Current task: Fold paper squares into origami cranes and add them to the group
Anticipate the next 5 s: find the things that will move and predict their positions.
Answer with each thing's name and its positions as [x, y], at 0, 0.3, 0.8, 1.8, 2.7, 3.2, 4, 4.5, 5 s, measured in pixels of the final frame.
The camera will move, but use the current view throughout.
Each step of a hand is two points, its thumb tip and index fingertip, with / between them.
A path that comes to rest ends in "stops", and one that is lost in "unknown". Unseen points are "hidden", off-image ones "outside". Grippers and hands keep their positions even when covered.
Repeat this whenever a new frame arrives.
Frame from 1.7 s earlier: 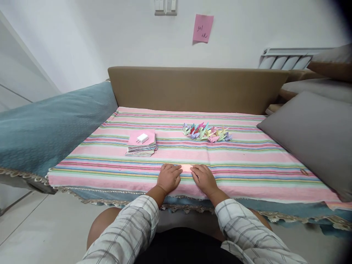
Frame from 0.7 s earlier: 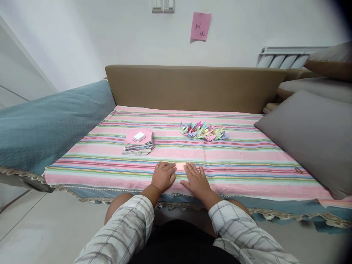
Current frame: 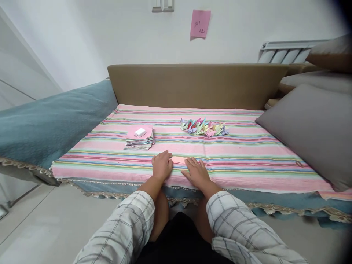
peach origami paper crane: [179, 160] [183, 161] [180, 161] [180, 160] [180, 159] [180, 160] [180, 159] [180, 158] [178, 150]
left hand: [170, 160]/[172, 154] [182, 163]/[179, 164] [176, 157]/[182, 157] [178, 157]/[178, 158] [178, 155]/[175, 160] [178, 155]/[178, 153] [177, 156]/[177, 151] [177, 156]/[178, 152] [179, 146]/[173, 144]
right hand: [182, 171]/[184, 160] [184, 162]/[183, 161] [184, 156]/[181, 158] [182, 156]/[181, 158] [182, 155]/[185, 159] [182, 155]/[181, 154] [182, 155]/[181, 151] [182, 153]/[181, 152] [180, 146]/[181, 145]

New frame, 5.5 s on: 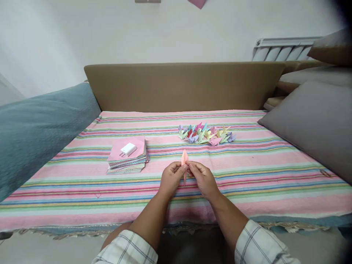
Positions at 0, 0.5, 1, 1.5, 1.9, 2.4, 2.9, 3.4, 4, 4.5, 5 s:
peach origami paper crane: [184, 164] [188, 174] [189, 182] [190, 182] [190, 176] [189, 173] stops
left hand: [187, 165]/[188, 167] [187, 168]/[188, 171] [183, 179]/[189, 178] [190, 189]/[190, 180] [187, 182]/[188, 180] [189, 179]/[183, 184] [188, 176]/[183, 184] [186, 177]/[184, 173] [187, 177]/[184, 169] stops
right hand: [189, 165]/[185, 163] [189, 170]/[188, 167] [190, 176]/[187, 176] [198, 181]/[190, 178] [197, 184]/[191, 180] [193, 177]/[192, 181] [193, 175]/[195, 180] [193, 175]/[192, 174] [192, 176]/[190, 169] [193, 176]/[191, 172] [193, 176]/[192, 174]

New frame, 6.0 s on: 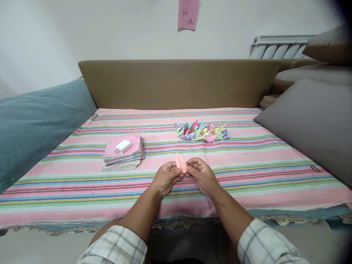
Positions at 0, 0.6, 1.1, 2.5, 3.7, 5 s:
left hand: [183, 169]/[181, 167] [187, 172]/[184, 165] [185, 171]/[182, 168] [183, 170]/[178, 160] [188, 176]/[183, 174] [184, 173]/[183, 175]
right hand: [187, 168]/[188, 164] [185, 168]/[184, 168] [186, 167]/[185, 168] [187, 167]/[185, 169] [184, 170]/[185, 171] [187, 169]/[185, 166]

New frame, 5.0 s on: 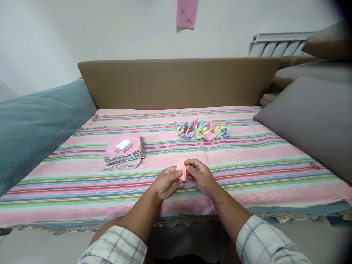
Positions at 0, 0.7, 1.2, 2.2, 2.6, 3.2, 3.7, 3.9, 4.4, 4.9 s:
right hand: [187, 167]/[185, 164] [185, 172]/[185, 162] [187, 171]/[183, 158] [187, 170]/[186, 172] [187, 171]/[183, 170] [186, 170]/[186, 168] [185, 170]/[184, 165] [185, 170]/[184, 165] [184, 170]/[183, 170] [184, 168]/[185, 171]

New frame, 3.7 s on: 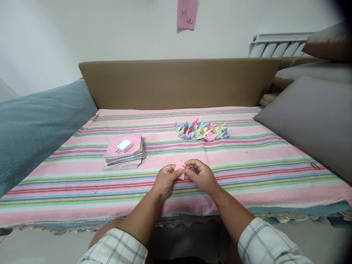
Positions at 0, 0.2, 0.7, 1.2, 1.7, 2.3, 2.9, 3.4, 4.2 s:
left hand: [184, 170]/[181, 172] [184, 170]/[181, 172] [184, 170]/[181, 172] [184, 170]/[182, 173] [180, 168]/[179, 169] [178, 165]/[175, 162] [182, 168]/[180, 164] stops

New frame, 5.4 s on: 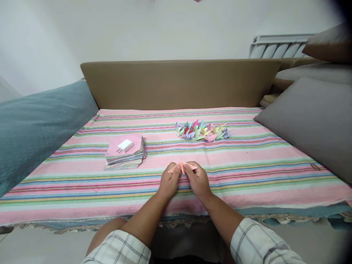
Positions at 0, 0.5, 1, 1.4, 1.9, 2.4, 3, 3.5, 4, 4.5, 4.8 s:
peach origami paper crane: [183, 167] [182, 169] [182, 169] [182, 168] [182, 167] [182, 168] [181, 168] [187, 178] [179, 165] [181, 164] [180, 160]
left hand: [180, 165]/[181, 174] [180, 165]/[181, 176] [180, 164]/[184, 174] [177, 162]/[182, 170] [176, 161]/[180, 170] [178, 161]/[182, 170] [175, 161]/[178, 169] [184, 169]/[180, 181] [172, 160]/[174, 170] [172, 161]/[174, 167] [173, 162]/[174, 166]
right hand: [185, 165]/[184, 168] [183, 164]/[183, 171] [185, 162]/[186, 174] [187, 161]/[188, 173] [188, 160]/[189, 171] [188, 160]/[187, 170] [188, 160]/[188, 163] [189, 169]/[186, 171] [193, 158]/[191, 156] [191, 159]/[193, 160] [197, 155]/[196, 157]

